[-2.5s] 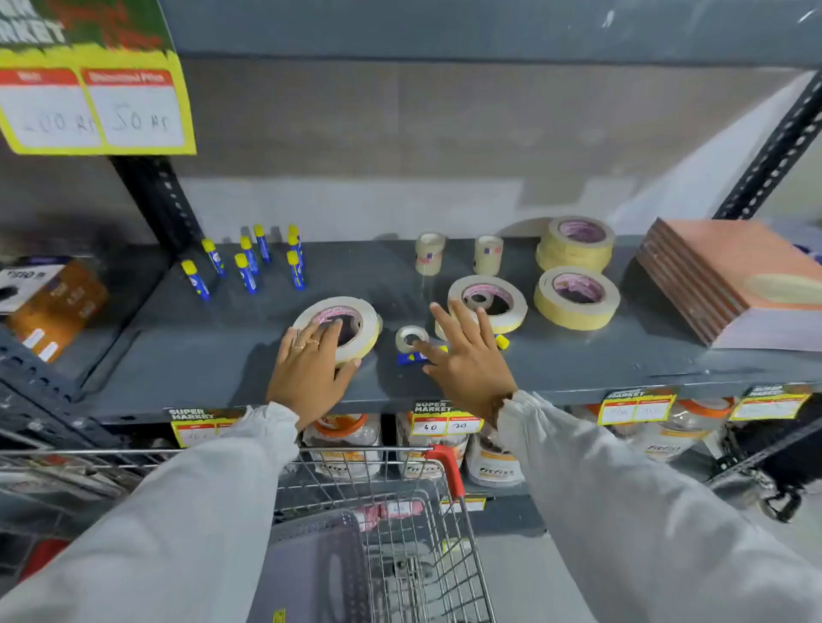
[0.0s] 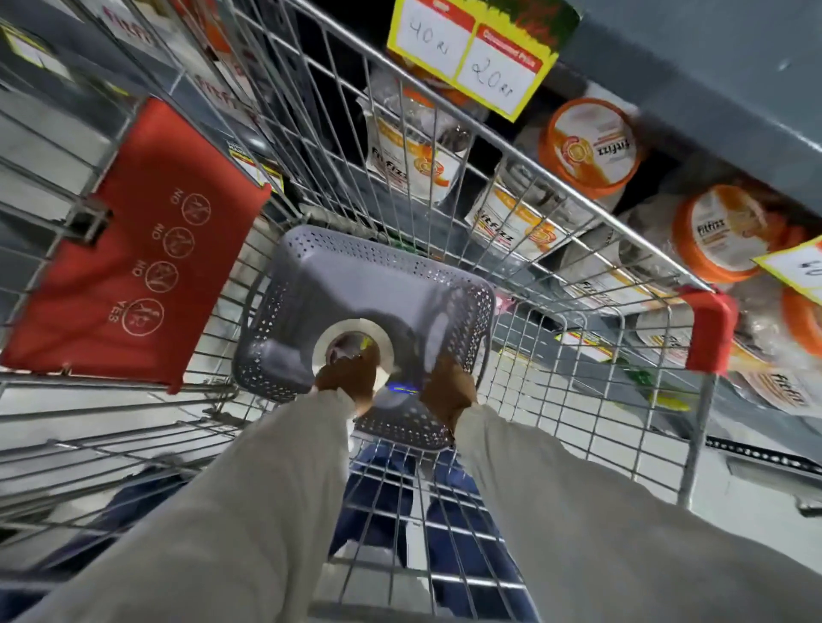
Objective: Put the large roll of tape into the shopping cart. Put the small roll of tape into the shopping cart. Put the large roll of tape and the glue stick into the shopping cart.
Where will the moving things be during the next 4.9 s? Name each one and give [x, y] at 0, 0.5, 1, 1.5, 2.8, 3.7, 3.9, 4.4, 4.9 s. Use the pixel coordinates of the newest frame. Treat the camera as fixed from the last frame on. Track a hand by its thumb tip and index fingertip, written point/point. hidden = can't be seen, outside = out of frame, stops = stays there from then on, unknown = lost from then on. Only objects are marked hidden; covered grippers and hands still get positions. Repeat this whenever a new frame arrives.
small roll of tape: hidden outside outside outside hidden hidden hidden hidden [415, 356]
blue glue stick with yellow cap: [403, 388] [416, 400] stops
blue glue stick with yellow cap: hidden outside outside outside [416, 384] hidden hidden hidden hidden
left hand: [371, 375]/[369, 342] [435, 306]/[424, 279] outside outside [402, 354]/[426, 324] outside outside outside outside
right hand: [424, 383]/[441, 355] [491, 301]/[505, 234] outside outside [433, 388]/[429, 374] outside outside outside outside

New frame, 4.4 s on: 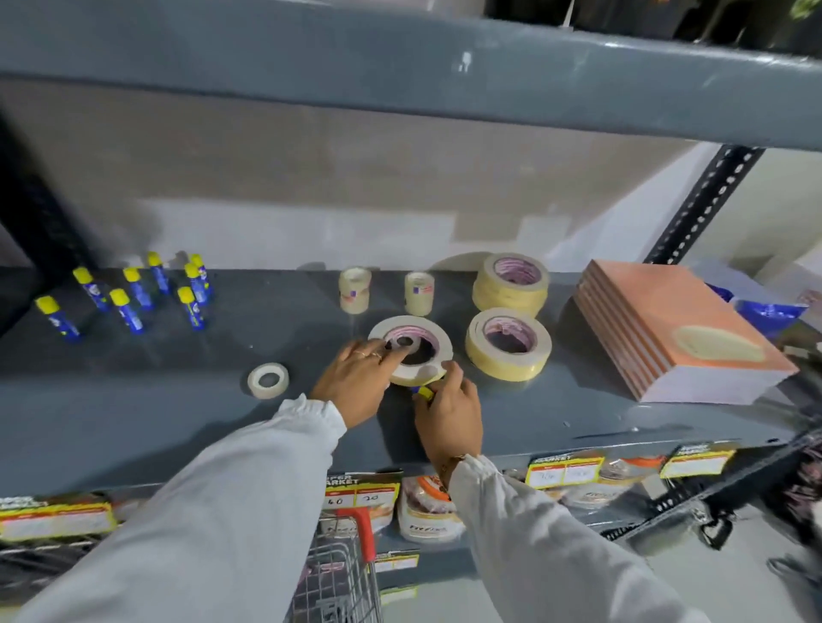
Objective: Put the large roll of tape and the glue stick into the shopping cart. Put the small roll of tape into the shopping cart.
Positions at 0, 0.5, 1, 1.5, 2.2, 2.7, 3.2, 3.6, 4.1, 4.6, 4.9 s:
large roll of masking tape: [411, 348] [275, 351] outside outside outside stops
small roll of tape: [268, 380] [268, 380] [268, 380] [268, 380] [268, 380] [268, 380] [272, 376] [276, 372] [236, 418] outside outside
small roll of tape: [358, 381] [358, 381] [358, 381] [358, 381] [358, 381] [358, 370] [359, 360] hidden hidden hidden hidden
small roll of tape: [405, 343] [405, 343] [405, 343] [405, 343] [405, 343] [405, 343] [405, 343] [388, 334] [297, 383] outside outside
blue glue stick with yellow cap: [425, 392] [369, 385] outside outside hidden hidden hidden hidden hidden outside outside
left hand: [378, 374]/[408, 335] [252, 417]/[273, 377] outside outside outside [219, 434]/[221, 387] [284, 384]/[275, 338] [284, 376]/[264, 333] [256, 421]/[238, 367] outside/[84, 600] outside
right hand: [425, 395]/[441, 368] [389, 403]/[392, 387] outside outside outside [283, 402]/[311, 374] [349, 381]/[370, 354] [381, 341]/[400, 322] [288, 411]/[306, 373] outside/[135, 611] outside

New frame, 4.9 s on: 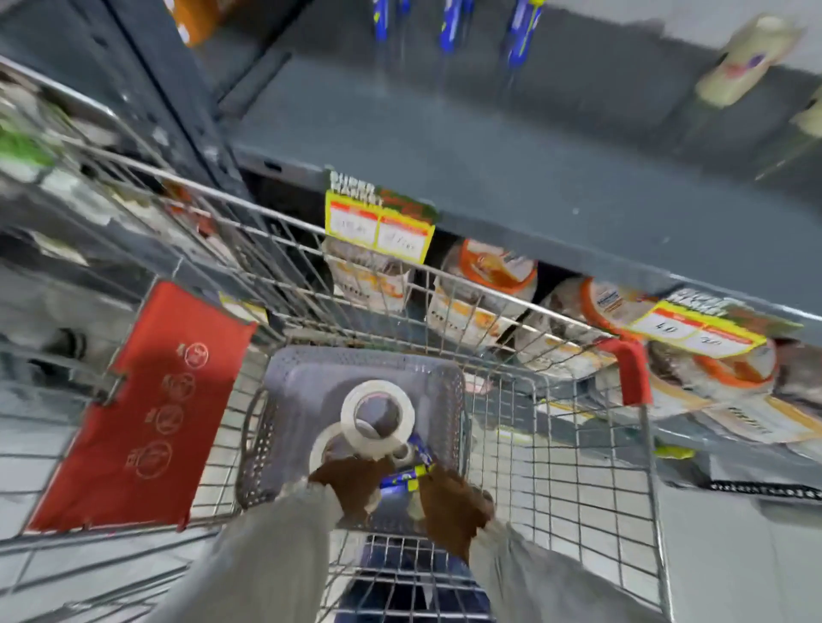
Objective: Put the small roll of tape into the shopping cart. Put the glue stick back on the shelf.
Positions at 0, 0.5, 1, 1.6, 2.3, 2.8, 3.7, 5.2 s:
small roll of tape: [370, 501] [386, 499] hidden hidden [350, 500] stops
small roll of tape: [417, 506] [411, 511] hidden hidden [382, 497] stops
blue glue stick with yellow cap: [403, 477] [403, 477] [406, 478] [410, 479] [312, 342] [342, 50] [364, 64] [366, 53]
blue glue stick with yellow cap: [423, 451] [423, 451] [415, 441] [404, 409] [380, 341] [458, 78] [440, 73] [440, 65]
left hand: [368, 498]/[386, 457] [368, 504]/[373, 476] [402, 461]/[401, 466] [390, 469]/[393, 476] [302, 340]/[302, 344] [347, 40]/[336, 28] [373, 69]/outside [361, 458]/[356, 420]
right hand: [421, 514]/[437, 496] [425, 483]/[433, 504] [434, 442]/[422, 478] [440, 442]/[440, 438] [366, 318]/[370, 318] [435, 52]/[465, 16] [421, 77]/[473, 31] [401, 481]/[394, 480]

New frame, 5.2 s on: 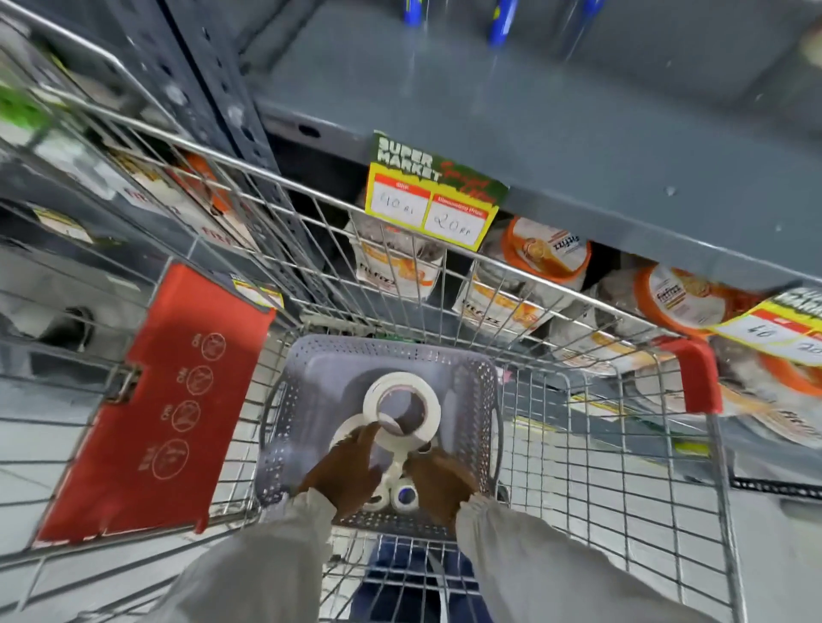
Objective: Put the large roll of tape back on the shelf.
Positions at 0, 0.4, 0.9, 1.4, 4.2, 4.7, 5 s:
large roll of masking tape: [358, 443] [358, 443] [358, 443] [358, 443] [369, 455] [334, 406] [380, 391]
large roll of masking tape: [401, 410] [401, 410] [401, 410] [401, 410] [402, 411] [374, 364] [473, 242]
blue glue stick with yellow cap: hidden hidden hidden outside hidden [597, 1] [597, 1]
left hand: [389, 457]/[382, 415] [373, 456]/[376, 414] [416, 375]/[408, 326] outside [334, 436]/[332, 430] [304, 379]/[289, 372] [354, 363]/[345, 331]
right hand: [429, 479]/[421, 477] [422, 511]/[423, 478] [431, 432]/[427, 417] outside [417, 443]/[411, 437] [399, 411]/[389, 399] [496, 317]/[477, 297]

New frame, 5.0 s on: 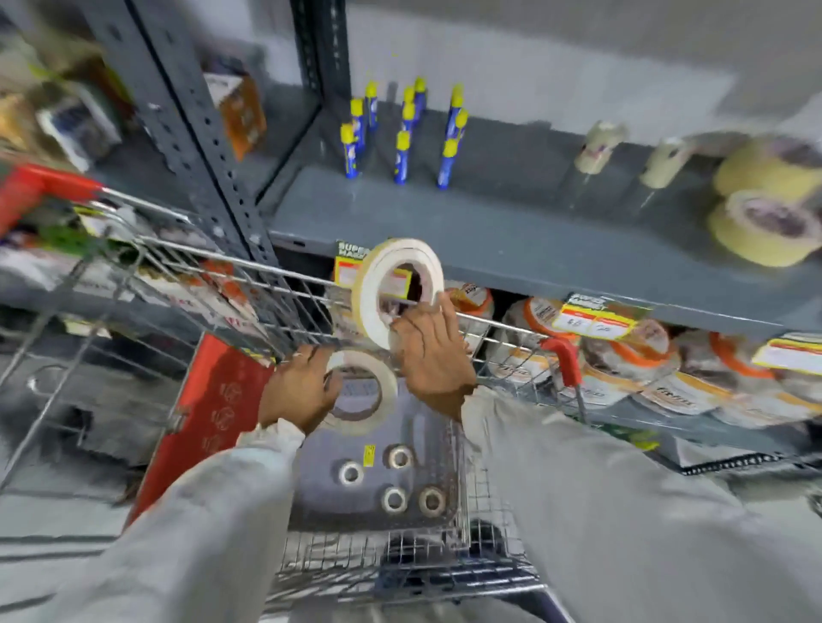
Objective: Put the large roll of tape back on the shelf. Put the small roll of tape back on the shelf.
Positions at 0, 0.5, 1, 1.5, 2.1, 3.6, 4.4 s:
large roll of masking tape: [356, 389] [603, 297] [735, 228] [731, 210] [815, 191] [783, 205] [783, 205]
large roll of masking tape: [398, 292] [677, 233] [809, 202] [787, 209] [769, 226] stops
left hand: [338, 372]/[330, 358] [577, 268]/[571, 254] [686, 204]/[679, 186] [689, 188]/[679, 179] [777, 179]/[755, 189] [414, 369]/[396, 354] [409, 497]/[389, 474]
right hand: [411, 327]/[405, 321] [647, 284]/[667, 258] [772, 251]/[777, 224] [764, 246]/[762, 227] outside [435, 350]/[432, 334] [421, 489]/[428, 484]

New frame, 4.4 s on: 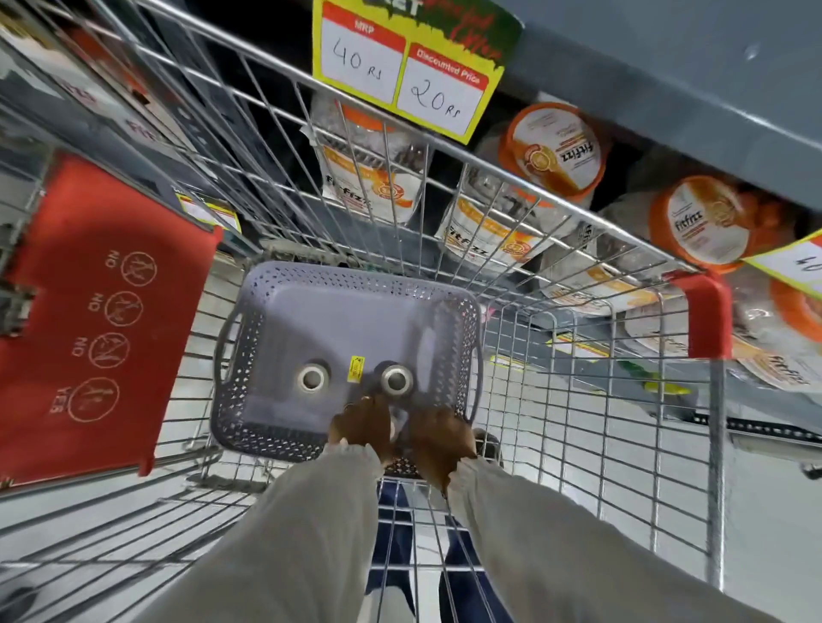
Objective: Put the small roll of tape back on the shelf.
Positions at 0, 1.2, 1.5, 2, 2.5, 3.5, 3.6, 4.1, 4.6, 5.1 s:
small roll of tape: [312, 378] [312, 378] [312, 378] [312, 378] [312, 378] [312, 378] [312, 378] [312, 378] [324, 375] [342, 370]
small roll of tape: hidden [559, 227] outside outside outside outside stops
small roll of tape: hidden [379, 208] outside outside outside outside stops
left hand: [400, 432]/[378, 397] [394, 276]/[376, 171] outside outside outside [436, 202]/[395, 146] [353, 290]/[323, 240] [322, 410]/[302, 343] [310, 397]/[318, 370] [354, 402]/[349, 337]
right hand: [417, 425]/[426, 416] [526, 274]/[557, 154] outside outside outside outside [389, 242]/[395, 130] [404, 434]/[390, 391] [425, 419]/[407, 399] [406, 370]/[374, 328]

